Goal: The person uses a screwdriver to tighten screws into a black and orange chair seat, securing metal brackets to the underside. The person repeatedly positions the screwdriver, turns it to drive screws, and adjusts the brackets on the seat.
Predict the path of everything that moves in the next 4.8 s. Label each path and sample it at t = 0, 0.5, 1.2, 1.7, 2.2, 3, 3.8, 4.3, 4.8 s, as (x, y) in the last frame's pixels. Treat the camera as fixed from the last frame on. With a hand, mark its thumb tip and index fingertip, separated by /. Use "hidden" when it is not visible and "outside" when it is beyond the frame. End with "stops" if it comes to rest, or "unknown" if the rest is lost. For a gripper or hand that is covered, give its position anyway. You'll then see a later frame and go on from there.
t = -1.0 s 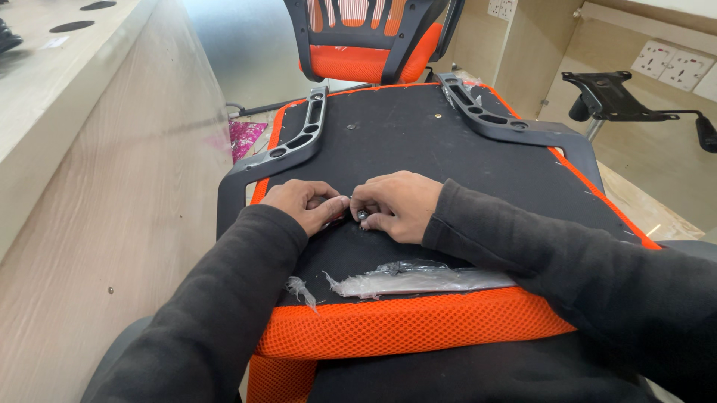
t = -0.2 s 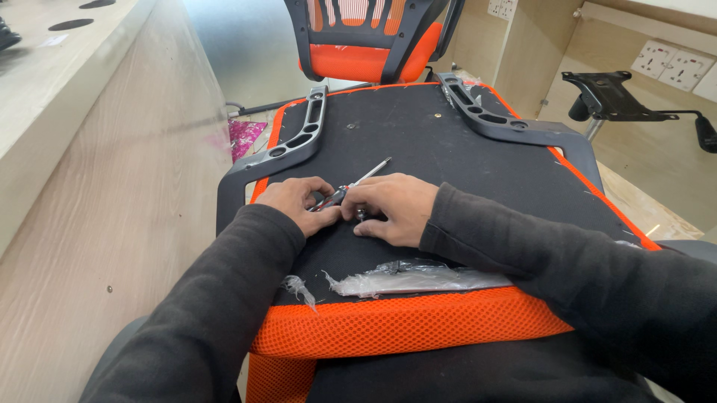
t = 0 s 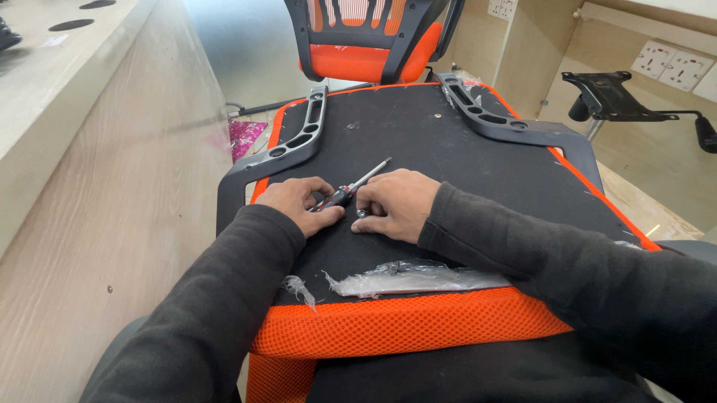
screwdriver with red and black handle: (348, 189) (346, 191) (345, 187) (343, 188) (343, 190) (343, 189) (341, 192) (348, 191) (336, 197)
left hand: (339, 215)/(330, 196) (337, 216)/(330, 198) (341, 213)/(330, 195) (344, 212)/(330, 194) (342, 212)/(329, 195) (346, 209)/(330, 194) (342, 214)/(331, 193) (341, 193)/(331, 193) (313, 147)/(329, 143)
right hand: (356, 231)/(370, 217) (366, 227)/(349, 220) (362, 231)/(348, 212) (363, 226)/(346, 215) (371, 219)/(347, 214) (371, 217)/(342, 210) (366, 207)/(355, 204) (368, 232)/(365, 217) (351, 211)/(346, 202)

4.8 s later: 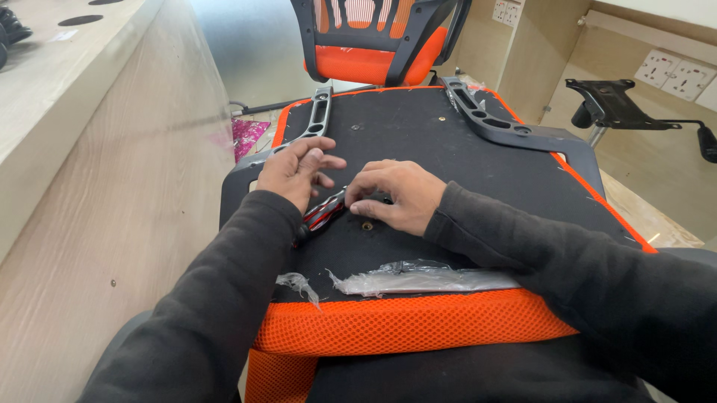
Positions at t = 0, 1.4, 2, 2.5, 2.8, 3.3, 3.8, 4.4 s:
screwdriver with red and black handle: (339, 198) (355, 198) (356, 195) (350, 193) (343, 194) stops
silver bolt: hidden (355, 232) (368, 225) (370, 214) (374, 218) (369, 218) (363, 215) (365, 214)
left hand: (318, 148)/(333, 144) (335, 219)/(355, 202) (368, 246)/(350, 223) (334, 224)/(352, 210) (332, 219)/(346, 203) stops
right hand: (354, 212)/(349, 203) (358, 239)/(354, 233) (376, 232)/(371, 226) (380, 215)/(372, 207) (379, 215)/(371, 213) (373, 215)/(364, 212) (366, 229)/(364, 220) (364, 233)/(367, 219)

